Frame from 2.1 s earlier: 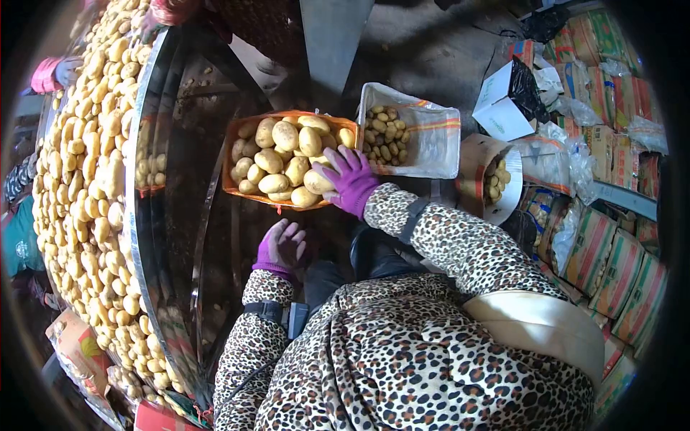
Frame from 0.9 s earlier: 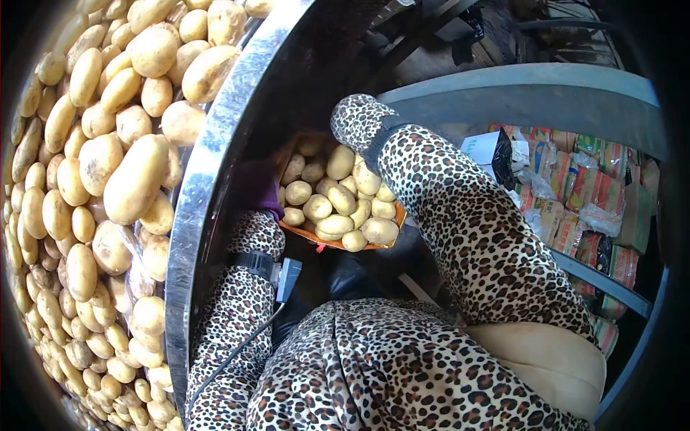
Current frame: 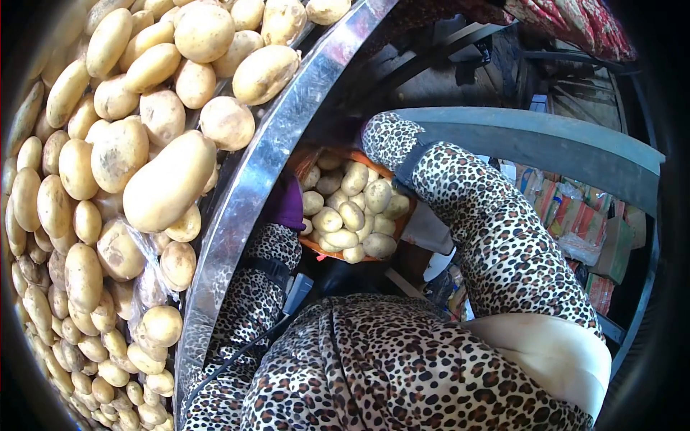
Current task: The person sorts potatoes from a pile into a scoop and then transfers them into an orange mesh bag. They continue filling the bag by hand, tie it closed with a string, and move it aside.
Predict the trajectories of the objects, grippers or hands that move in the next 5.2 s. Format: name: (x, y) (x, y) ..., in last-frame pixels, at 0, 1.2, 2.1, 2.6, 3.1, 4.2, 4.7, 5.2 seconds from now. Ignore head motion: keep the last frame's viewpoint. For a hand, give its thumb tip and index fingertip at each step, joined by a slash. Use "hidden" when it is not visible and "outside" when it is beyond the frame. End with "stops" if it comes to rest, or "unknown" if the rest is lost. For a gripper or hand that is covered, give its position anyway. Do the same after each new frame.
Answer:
orange mesh bag of potatoes: (347, 205) (363, 227) (333, 188) (328, 181) (343, 189) (357, 190) (367, 195) (361, 194)
left hand: (282, 169)/(275, 165) (318, 179)/(311, 176) (246, 192)/(245, 192) (233, 193)/(233, 192) (301, 221)/(295, 207) (354, 249)/(356, 253) (358, 244)/(357, 246) (362, 244)/(358, 249)
right hand: (306, 133)/(297, 129) (347, 179)/(339, 158) (383, 228)/(384, 220) (373, 222)/(370, 222) (381, 218)/(374, 212) (377, 229)/(364, 231) (387, 224)/(384, 229) (384, 207)/(378, 211)

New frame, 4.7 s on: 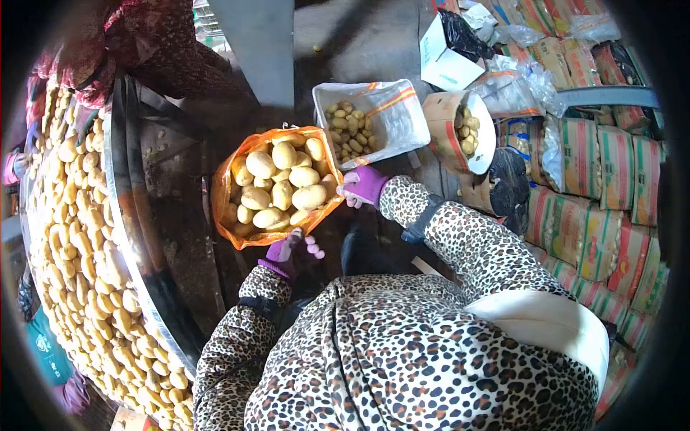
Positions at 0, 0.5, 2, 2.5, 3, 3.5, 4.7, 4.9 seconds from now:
orange mesh bag of potatoes: (277, 185) (282, 189) (272, 183) (256, 171) (251, 158) (268, 170) (265, 187) (266, 185)
left hand: (301, 232)/(303, 234) (292, 233)/(301, 237) (278, 256)/(282, 254) (250, 261)/(252, 255) (270, 262)/(262, 262) (251, 269)/(257, 258) (239, 307)/(254, 290) (242, 309)/(257, 293)
right hand: (336, 191)/(343, 196) (335, 174)/(343, 179) (323, 133)/(323, 125) (360, 177)/(361, 171) (338, 181)/(334, 164) (248, 132)/(238, 96) (231, 184)/(213, 173) (238, 170)/(227, 155)

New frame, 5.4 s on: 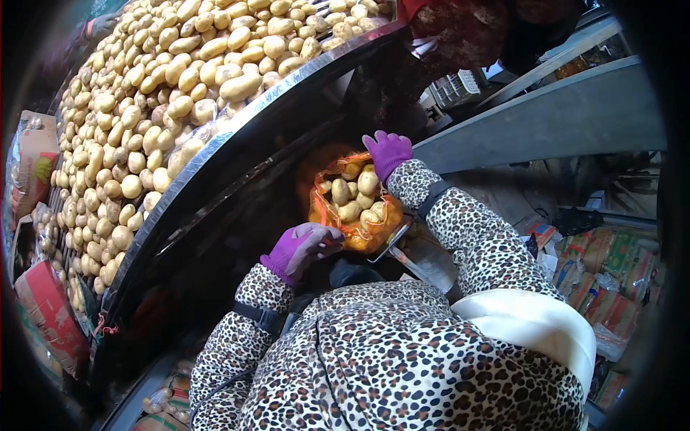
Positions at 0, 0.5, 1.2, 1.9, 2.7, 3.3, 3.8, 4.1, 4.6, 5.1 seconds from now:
orange mesh bag of potatoes: (349, 199) (347, 201) (345, 211) (336, 193) stops
round yellow potato: hidden hidden hidden hidden hidden hidden hidden hidden (89, 194) (106, 140)
left hand: (322, 230)/(332, 236) (323, 227)/(332, 228) (313, 233)/(311, 250) (281, 228)/(285, 219) (107, 261)/(103, 259) (98, 263)/(91, 257) (86, 279)/(83, 270) (89, 274)/(81, 266) (92, 275)/(81, 266) (93, 264)/(88, 257)
right hand: (378, 152)/(370, 139) (364, 183)/(356, 173) (360, 175)/(355, 177) (375, 136)/(370, 139) (185, 175)/(177, 157) (174, 150)/(174, 138) (145, 158)/(153, 150) (85, 213)/(77, 215) (98, 201)/(97, 200) (113, 154)/(95, 136)

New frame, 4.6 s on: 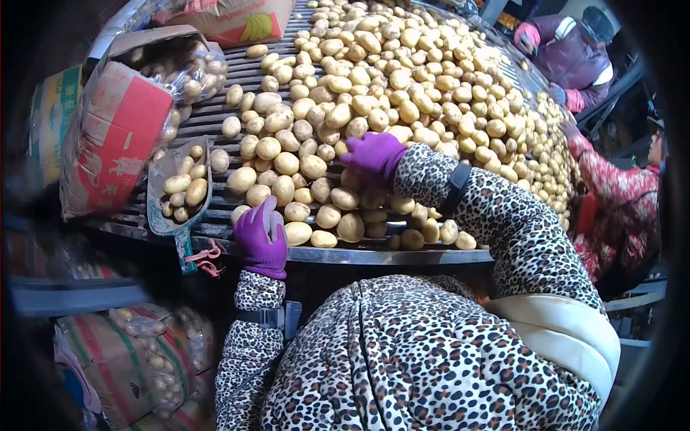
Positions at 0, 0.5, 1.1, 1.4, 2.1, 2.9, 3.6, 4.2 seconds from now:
round yellow potato: (350, 151) (457, 177) (264, 193) (277, 243) (356, 213) hidden hidden hidden
round pale potato: hidden hidden hidden (354, 205) (419, 209) (514, 261) (478, 298) (473, 301)
round yellow potato: hidden hidden hidden hidden (428, 244) (501, 289) hidden hidden
left hand: (278, 218)/(274, 198) (244, 180)/(242, 167) (244, 182)/(261, 181) (248, 230)/(279, 222) (344, 200)/(360, 190) (496, 252)/(494, 233) (409, 226)/(418, 204) (414, 230)/(424, 209)
right hand: (359, 173)/(352, 166) (448, 191)/(451, 156) (366, 243)/(350, 237) (355, 237)/(349, 229) (441, 222)/(397, 196) (518, 279)/(503, 246) (469, 301)/(487, 294) (464, 306)/(483, 300)

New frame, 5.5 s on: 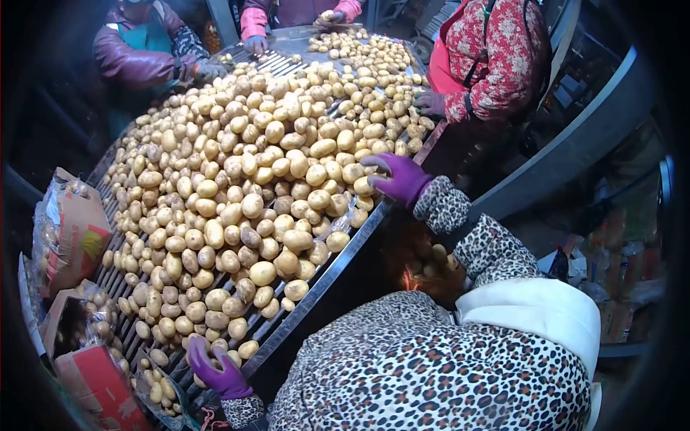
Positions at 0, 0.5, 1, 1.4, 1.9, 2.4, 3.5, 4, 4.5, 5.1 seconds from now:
long yellow potato: (369, 184) (372, 173) (222, 272) (200, 350) (193, 372) (190, 383) (194, 373) (192, 376) stops
oval yellow potato: hidden hidden hidden hidden hidden hidden (159, 255) (159, 255) (157, 256) (173, 314)
left hand: (219, 348)/(201, 338) (216, 346)/(197, 336) (203, 256)/(224, 242) (170, 334)/(186, 318) (173, 367)/(178, 346) (168, 384)/(173, 354) (164, 367)/(173, 346) (162, 371)/(166, 342) (162, 377)/(168, 343) (162, 374)/(159, 341)
right hand: (371, 181)/(364, 162) (366, 183)/(369, 161) (234, 261)/(213, 238) (268, 165)/(257, 144) (191, 247)/(161, 236) (151, 272)/(142, 266) (186, 351)/(166, 343) (198, 278)/(161, 262) (146, 270)/(133, 259) (163, 334)/(145, 311)

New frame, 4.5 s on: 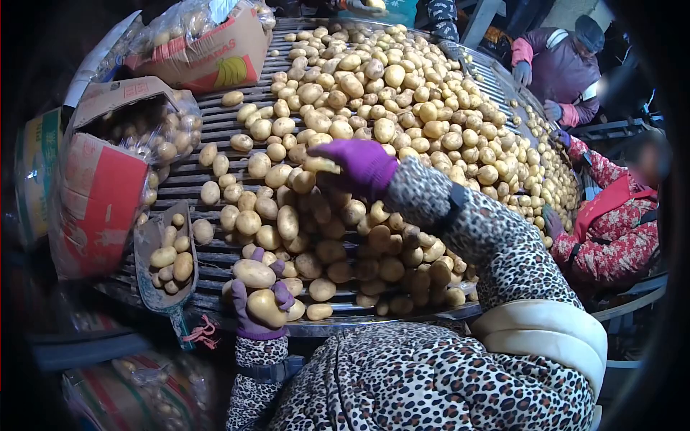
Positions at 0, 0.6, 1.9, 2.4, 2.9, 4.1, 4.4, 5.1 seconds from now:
orange mesh bag of potatoes: (482, 336) (482, 336) (482, 336) (482, 336) (482, 336) (482, 336) (486, 279) (475, 285)
long yellow potato: (266, 308) (265, 309) (270, 314) (282, 324) (392, 299) (417, 292) (418, 296) (440, 295)
pale pinkish oval potato: (253, 274) (242, 276) (237, 286) (263, 290) (399, 274) (420, 271) (423, 276) (446, 275)
oval yellow potato: (320, 164) (290, 229) (279, 283) (288, 287) (385, 293) (411, 289) (411, 293) (435, 290)
oval tan potato: hidden hidden hidden (413, 280) (404, 314) (421, 274) (426, 285) (426, 285)
oval pale potato: hidden hidden (270, 152) (424, 272) (429, 298) (455, 267) (456, 279) (456, 279)
left hand: (227, 281)/(259, 249) (223, 273)/(257, 244) (214, 292)/(243, 259) (238, 290)/(286, 270) (391, 264)/(412, 274) (417, 262)/(428, 271) (419, 267)/(429, 276) (444, 268)/(452, 275)
right hand: (320, 177)/(311, 152) (289, 255)/(279, 211) (275, 170)/(269, 156) (449, 281)/(412, 279) (437, 298)/(428, 296) (444, 276)/(449, 268) (447, 296)/(453, 288) (437, 318)/(438, 318)

